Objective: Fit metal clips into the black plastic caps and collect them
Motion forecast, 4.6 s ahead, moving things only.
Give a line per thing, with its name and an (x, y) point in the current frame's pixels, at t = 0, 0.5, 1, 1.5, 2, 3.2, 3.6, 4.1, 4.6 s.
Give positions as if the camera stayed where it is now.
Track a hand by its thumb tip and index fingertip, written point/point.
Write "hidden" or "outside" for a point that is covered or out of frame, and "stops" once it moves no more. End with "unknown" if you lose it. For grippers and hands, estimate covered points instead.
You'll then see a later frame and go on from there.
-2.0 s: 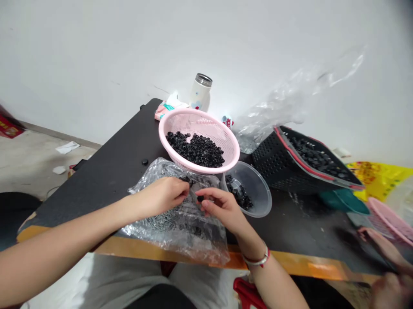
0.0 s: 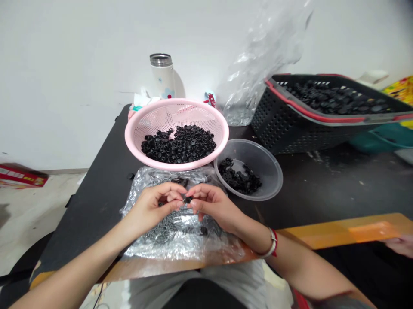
small black plastic insert: (188, 199) (186, 206) (187, 206) (187, 206) (187, 211) (192, 202) (192, 202) (198, 199) (191, 203)
round black plastic cap: hidden hidden hidden hidden hidden hidden hidden (178, 197) (185, 203)
left hand: (183, 202)/(184, 194) (185, 209)/(184, 194) (186, 210)/(185, 194) (186, 209)/(185, 194) (187, 208)/(186, 193) (180, 148)/(185, 146) (179, 145)/(182, 144) (178, 202)/(180, 192) (186, 209)/(185, 195)
right hand: (188, 204)/(187, 197) (186, 211)/(184, 204) (186, 211)/(184, 205) (186, 210)/(184, 204) (183, 215)/(184, 210) (190, 208)/(191, 200) (188, 210)/(191, 201) (196, 204)/(195, 199) (189, 208)/(189, 203)

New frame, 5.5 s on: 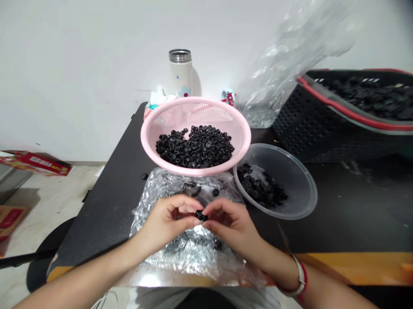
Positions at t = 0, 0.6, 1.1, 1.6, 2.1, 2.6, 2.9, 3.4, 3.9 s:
round black plastic cap: (199, 215) (202, 218) (206, 229) (207, 229) (207, 238) (206, 233) (206, 240) (206, 247) (205, 254)
left hand: (201, 222)/(201, 210) (205, 221)/(208, 213) (204, 229)/(212, 224) (205, 235)/(215, 217) (203, 239)/(219, 225) (206, 236)/(220, 222) (206, 238)/(221, 228) (206, 254)/(218, 241) (201, 256)/(215, 246)
right hand: (201, 223)/(203, 217) (207, 221)/(212, 217) (204, 238)/(200, 214) (207, 242)/(205, 239) (207, 246)/(201, 243) (211, 237)/(199, 236) (207, 251)/(201, 242) (207, 254)/(203, 251) (206, 266)/(201, 252)

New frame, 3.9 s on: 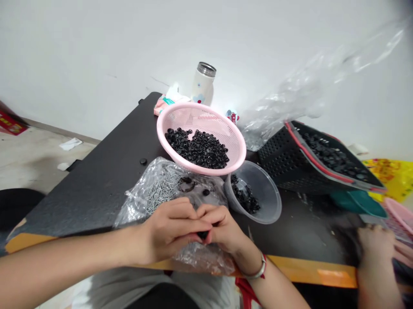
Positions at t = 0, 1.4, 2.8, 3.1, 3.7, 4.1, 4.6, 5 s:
round black plastic cap: (203, 234) (335, 127) hidden hidden hidden hidden hidden hidden
small metal clip: hidden hidden hidden hidden (192, 193) (194, 199) (195, 201) (196, 205)
handful of black plastic pieces: hidden hidden hidden hidden (172, 193) (173, 198) (175, 202) (177, 200)
left hand: (200, 234)/(213, 228) (184, 193)/(197, 199) (184, 190)/(182, 192) (185, 189)/(184, 192) (187, 191)/(189, 193) (189, 198)/(190, 195) (190, 199)/(199, 195) (192, 201)/(193, 204)
right hand: (203, 243)/(196, 234) (330, 135)/(330, 121) (244, 197)/(242, 198) (245, 193)/(238, 187) (196, 205)/(193, 198) (202, 203)/(197, 198) (201, 205)/(199, 200) (202, 208)/(195, 201)

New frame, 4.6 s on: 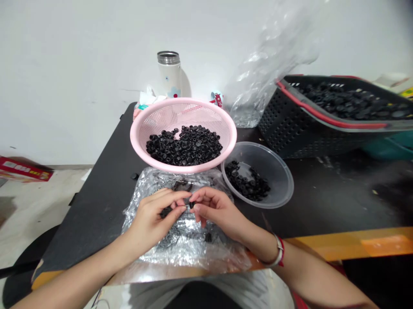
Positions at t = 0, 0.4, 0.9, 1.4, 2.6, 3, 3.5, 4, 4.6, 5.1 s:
round black plastic cap: hidden hidden hidden hidden (192, 152) (181, 189) (189, 203) (190, 205) (191, 207) (193, 214)
left hand: (183, 204)/(190, 197) (184, 205)/(184, 208) (184, 209)/(191, 207) (166, 192)/(175, 178) (188, 156)/(193, 151) (181, 191)/(183, 183) (188, 209)/(192, 198) (190, 211)/(196, 200) (193, 211)/(200, 203) (191, 215)/(198, 206)
right hand: (192, 208)/(192, 202) (193, 211)/(188, 204) (194, 213)/(188, 209) (198, 214)/(190, 207) (200, 214)/(192, 206) (196, 207)/(192, 199) (196, 209)/(199, 202) (195, 212)/(198, 204) (194, 215)/(198, 208) (194, 221)/(193, 209)

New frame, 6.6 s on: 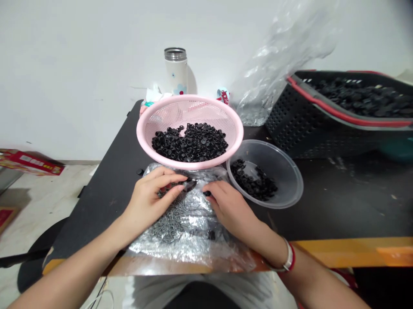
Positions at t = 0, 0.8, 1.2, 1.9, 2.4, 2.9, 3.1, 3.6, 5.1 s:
small metal clip: hidden hidden hidden hidden hidden hidden (194, 201) (192, 206) (192, 211)
left hand: (181, 186)/(186, 180) (178, 190)/(183, 192) (178, 189)/(181, 193) (179, 192)/(184, 194) (173, 191)/(185, 192) (183, 195)/(190, 190) (184, 200)/(193, 200) (183, 203)/(191, 196) (186, 205)/(191, 216)
right hand: (212, 197)/(201, 194) (245, 172)/(240, 166) (246, 183)/(239, 181) (243, 179)/(238, 181) (243, 177)/(239, 180) (220, 191)/(220, 188) (198, 204)/(198, 207) (193, 207)/(193, 211) (192, 207)/(195, 218)

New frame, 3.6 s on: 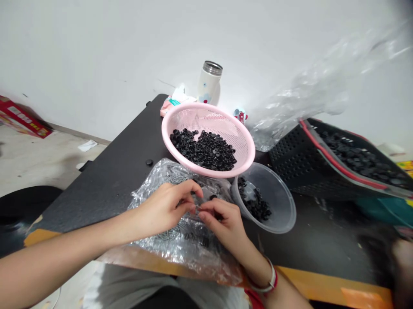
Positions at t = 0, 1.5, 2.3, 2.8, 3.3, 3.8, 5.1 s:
handful of black plastic pieces: hidden hidden (180, 207) (180, 207) (179, 207) (181, 205) (173, 198)
left hand: (190, 204)/(199, 199) (196, 207)/(198, 219) (199, 205)/(199, 206) (198, 209)/(205, 201) (195, 204)/(203, 206) (198, 208)/(201, 205) (181, 199)/(183, 205)
right hand: (199, 211)/(196, 214) (200, 211)/(199, 221) (205, 206)/(207, 218) (203, 210)/(207, 224) (202, 209)/(205, 223) (201, 208)/(203, 222) (196, 218)/(199, 231)

